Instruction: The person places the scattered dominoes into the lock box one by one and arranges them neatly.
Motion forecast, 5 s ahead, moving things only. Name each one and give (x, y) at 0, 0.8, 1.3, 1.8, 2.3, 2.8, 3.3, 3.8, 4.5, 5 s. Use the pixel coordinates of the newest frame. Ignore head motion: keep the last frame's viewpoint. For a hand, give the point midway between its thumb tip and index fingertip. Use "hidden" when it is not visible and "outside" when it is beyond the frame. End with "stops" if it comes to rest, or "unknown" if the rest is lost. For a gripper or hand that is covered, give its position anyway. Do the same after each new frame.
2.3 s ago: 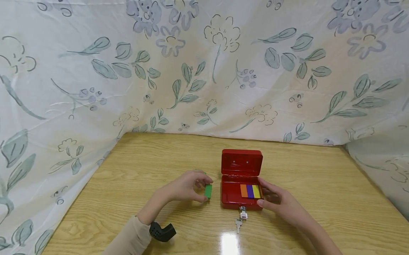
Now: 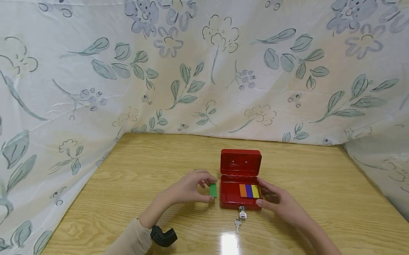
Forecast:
green domino: (213, 190) (215, 188) (216, 188) (218, 187) (226, 186) (228, 187) (230, 188) (232, 189) (234, 189) (236, 189)
left hand: (216, 192) (218, 190) (220, 189) (222, 188) (229, 186) (232, 188) (233, 189) (235, 190) (238, 190) (239, 189)

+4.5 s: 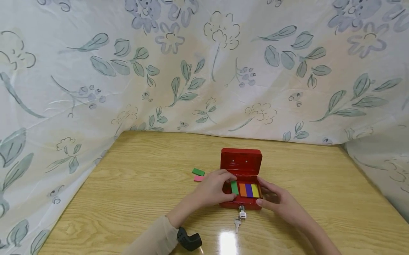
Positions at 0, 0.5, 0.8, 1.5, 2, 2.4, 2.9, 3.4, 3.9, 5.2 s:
left hand: (238, 189) (239, 189) (241, 190) (239, 189) (239, 189) (238, 189) (241, 189) (218, 178) (202, 176) (205, 186)

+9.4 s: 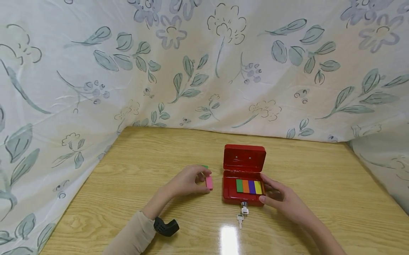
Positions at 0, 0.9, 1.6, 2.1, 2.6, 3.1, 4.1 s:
pink domino: (209, 182) (213, 179) (215, 180) (217, 180) (220, 182) (223, 182) (230, 181)
left hand: (211, 184) (215, 181) (217, 182) (219, 182) (223, 184) (225, 184) (233, 182)

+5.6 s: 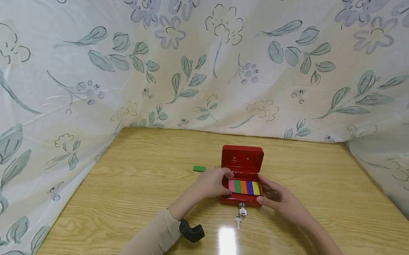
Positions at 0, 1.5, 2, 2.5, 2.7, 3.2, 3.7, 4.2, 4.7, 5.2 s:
left hand: (235, 186) (206, 165) (203, 167) (203, 170) (204, 172) (205, 174) stops

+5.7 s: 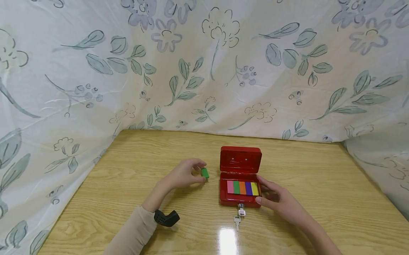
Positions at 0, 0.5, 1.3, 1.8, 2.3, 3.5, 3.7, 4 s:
green domino: (204, 173) (207, 172) (212, 173) (215, 174) (218, 177) (223, 182) (225, 184) (227, 185)
left hand: (207, 174) (209, 174) (213, 175) (216, 176) (220, 178) (225, 183) (227, 185) (229, 187)

